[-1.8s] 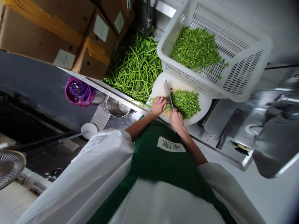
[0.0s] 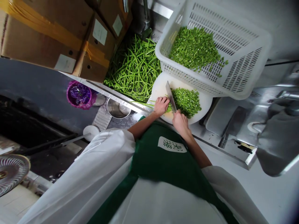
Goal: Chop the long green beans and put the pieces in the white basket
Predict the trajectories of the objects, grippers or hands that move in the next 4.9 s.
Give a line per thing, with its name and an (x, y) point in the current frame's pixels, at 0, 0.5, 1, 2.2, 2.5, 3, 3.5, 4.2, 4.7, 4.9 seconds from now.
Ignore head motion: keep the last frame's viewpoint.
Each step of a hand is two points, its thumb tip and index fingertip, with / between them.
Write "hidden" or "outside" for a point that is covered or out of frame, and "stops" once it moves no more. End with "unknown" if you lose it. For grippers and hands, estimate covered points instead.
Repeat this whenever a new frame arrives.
steel cleaver: (171, 98) (170, 95) (168, 96) (166, 97) (172, 96) (170, 95) (170, 96) (167, 96) (164, 94) (162, 95)
left hand: (168, 103)/(169, 101) (166, 104)/(168, 102) (165, 101)/(165, 100) (164, 105)/(166, 103) (169, 104)/(170, 103) (168, 104)/(169, 104) (167, 103)/(167, 103) (163, 104)/(164, 104) (159, 107)/(160, 106) (159, 107)/(160, 107)
right hand: (175, 113)/(176, 113) (174, 112)/(174, 112) (171, 112)/(172, 112) (170, 113)/(171, 113) (174, 112)/(175, 112) (174, 112)/(174, 112) (172, 111)/(173, 111) (169, 111)/(171, 111) (167, 111)/(169, 111) (166, 111)/(167, 111)

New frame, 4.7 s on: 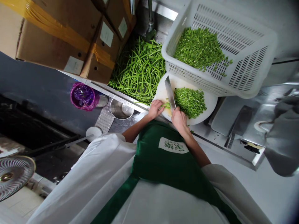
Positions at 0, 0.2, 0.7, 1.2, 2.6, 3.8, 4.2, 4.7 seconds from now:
steel cleaver: (170, 94) (167, 94) (169, 94) (173, 97) (165, 97) (161, 99) (169, 98) (170, 106)
left hand: (165, 106)/(165, 105) (165, 107)/(165, 107) (165, 107)/(165, 107) (167, 107)/(166, 107) (162, 108)/(161, 109) (160, 108)/(160, 109) (164, 107)/(164, 108) (189, 126)/(201, 118)
right hand: (173, 111)/(174, 111) (172, 110)/(173, 110) (173, 111)/(175, 111) (177, 112)/(178, 112) (171, 113)/(173, 112) (169, 114)/(171, 114) (177, 115)/(179, 116) (189, 124)/(192, 122)

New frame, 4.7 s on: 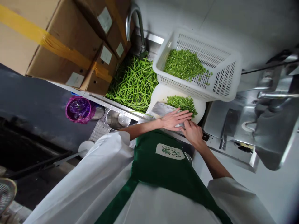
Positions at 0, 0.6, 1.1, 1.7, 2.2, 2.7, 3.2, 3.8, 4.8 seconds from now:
steel cleaver: (164, 112) (203, 121) (202, 118) (195, 118) (187, 119) (188, 121) (205, 105) (198, 130) (184, 116)
pile of chopped green beans: (182, 105) (180, 108) (183, 109) (183, 106) (184, 105) (193, 104) (184, 102) (181, 102) (185, 104)
left hand: (183, 129)/(192, 120) (170, 110)/(168, 99) (179, 125)/(176, 108) (190, 120)/(186, 108) (188, 120)/(187, 109) (194, 120)/(195, 105) (207, 59)/(200, 53) (171, 93)/(168, 89) (184, 116)/(186, 108)
right hand: (182, 127)/(185, 126) (206, 138)/(208, 136) (202, 132)/(200, 132) (188, 127)/(188, 131) (181, 126)/(180, 130) (180, 128)/(179, 133) (201, 118)/(200, 124) (193, 137)/(193, 143) (176, 123)/(175, 128)

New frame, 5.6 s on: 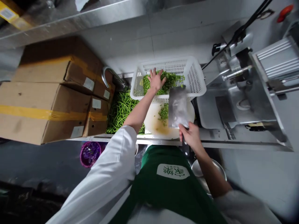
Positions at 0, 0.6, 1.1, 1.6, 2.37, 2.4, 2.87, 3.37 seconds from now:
steel cleaver: (178, 111) (194, 119) (188, 113) (184, 118) (177, 120) (176, 120) (184, 121) (182, 80)
pile of chopped green beans: (164, 112) (169, 110) (170, 110) (167, 114) (174, 116) (174, 115) (184, 115) (161, 82)
left hand: (168, 71)/(164, 67) (167, 110)/(165, 104) (170, 117)/(173, 112) (164, 111)/(164, 105) (180, 122)/(176, 113) (181, 121)/(177, 113) (190, 120)/(190, 111) (159, 65)/(156, 65)
right hand: (178, 122)/(182, 128) (204, 133)/(205, 131) (198, 125)/(199, 124) (194, 132)/(195, 134) (176, 132)/(179, 135) (175, 132)/(178, 135) (180, 137)/(183, 143) (181, 95)/(180, 88)

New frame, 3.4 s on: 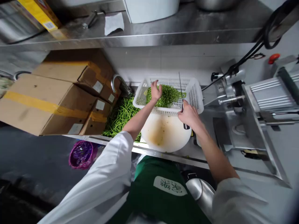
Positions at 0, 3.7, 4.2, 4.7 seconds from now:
steel cleaver: (181, 96) hidden hidden (168, 129)
handful of long green beans: hidden hidden (130, 106) (128, 124)

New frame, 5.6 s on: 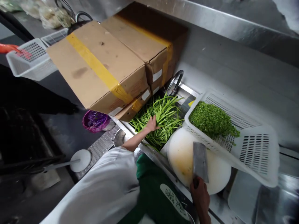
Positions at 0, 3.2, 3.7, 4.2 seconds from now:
handful of long green beans: (160, 115) (162, 134) (160, 129) (160, 129)
left hand: (160, 127)/(154, 116) (147, 98)/(144, 93) unknown

